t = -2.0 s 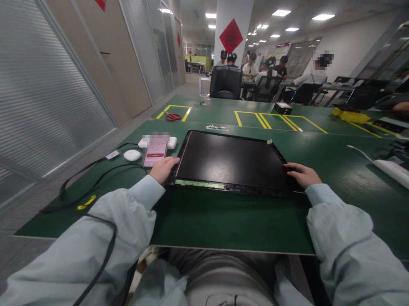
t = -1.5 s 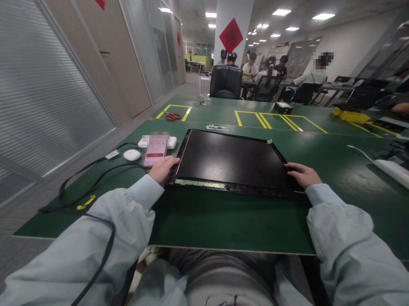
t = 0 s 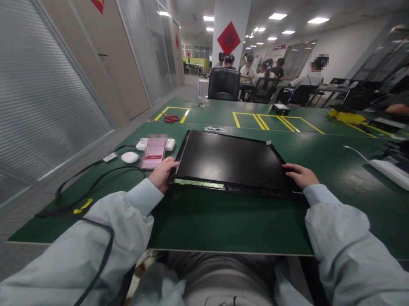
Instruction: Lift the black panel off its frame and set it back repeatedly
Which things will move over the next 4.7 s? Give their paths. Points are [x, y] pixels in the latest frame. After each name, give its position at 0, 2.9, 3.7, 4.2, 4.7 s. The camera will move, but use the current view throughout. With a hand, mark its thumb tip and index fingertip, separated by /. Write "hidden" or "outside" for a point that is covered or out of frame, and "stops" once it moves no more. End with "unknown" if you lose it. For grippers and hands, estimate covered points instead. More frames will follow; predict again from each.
flat black display panel: [231, 158] [247, 146] [316, 144] [323, 151] [320, 153]
left hand: [182, 163]/[170, 164] [183, 171]/[190, 157] [178, 177]/[185, 160] [178, 177]/[186, 165] [183, 176]/[187, 169]
right hand: [285, 173]/[282, 168] [312, 165]/[307, 150] [322, 162]/[342, 158] [323, 164]/[345, 166] [317, 167]/[336, 171]

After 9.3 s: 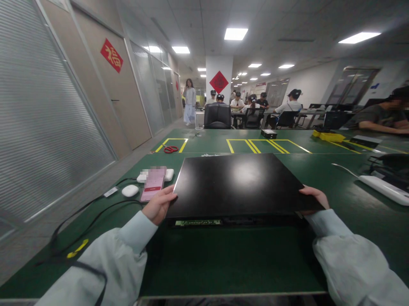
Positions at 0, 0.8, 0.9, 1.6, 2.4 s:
flat black display panel: [236, 183] [218, 181] [218, 181] [227, 185] [230, 188]
left hand: [178, 194]/[185, 187] [169, 187]/[172, 178] [170, 187]/[172, 180] [178, 192]/[177, 185] [185, 196]/[183, 189]
right hand: [296, 187]/[299, 179] [288, 188]/[281, 177] [288, 188]/[282, 177] [289, 188]/[285, 183] [289, 188]/[289, 186]

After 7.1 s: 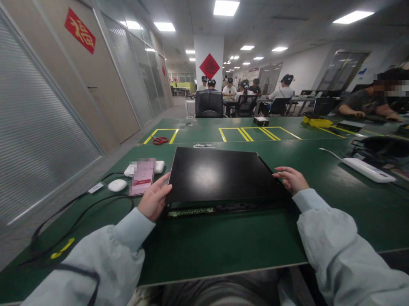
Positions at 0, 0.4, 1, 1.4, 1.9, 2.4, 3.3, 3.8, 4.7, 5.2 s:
flat black display panel: [221, 174] [223, 176] [223, 177] [224, 177] [225, 177] [224, 177] [226, 178] [226, 179] [224, 179] [223, 182]
left hand: [176, 186]/[174, 172] [176, 188]/[176, 175] [180, 187]/[174, 181] [181, 189]/[175, 181] [181, 189]/[175, 181] [179, 188]/[176, 180] [180, 194]/[177, 188] [177, 191]/[174, 181] [171, 200]/[176, 185] [169, 196]/[172, 184]
right hand: [276, 174]/[276, 171] [273, 176]/[272, 175] [273, 178]/[272, 177] [275, 178]/[270, 178] [275, 179]/[271, 178] [276, 178]/[273, 179] [276, 178]/[275, 178] [276, 178]/[275, 179] [275, 178]/[274, 178] [271, 176]/[272, 178]

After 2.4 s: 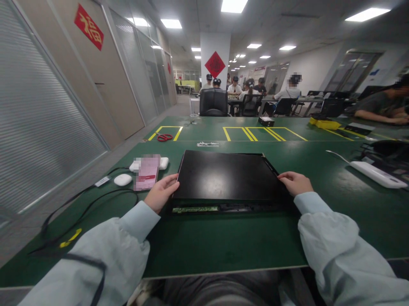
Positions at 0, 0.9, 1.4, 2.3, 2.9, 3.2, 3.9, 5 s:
left hand: [183, 184]/[181, 177] [184, 190]/[180, 184] [181, 187]/[178, 177] [175, 195]/[180, 182] [173, 192]/[176, 180] [174, 191]/[178, 179] [176, 183]/[171, 167] [178, 179]/[182, 171]

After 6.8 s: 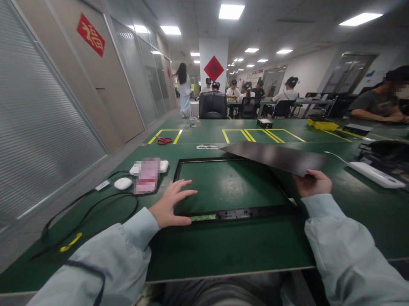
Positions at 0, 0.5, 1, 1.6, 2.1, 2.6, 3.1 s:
flat black display panel: hidden hidden [299, 163] [297, 162] [296, 162] [296, 162] [290, 162]

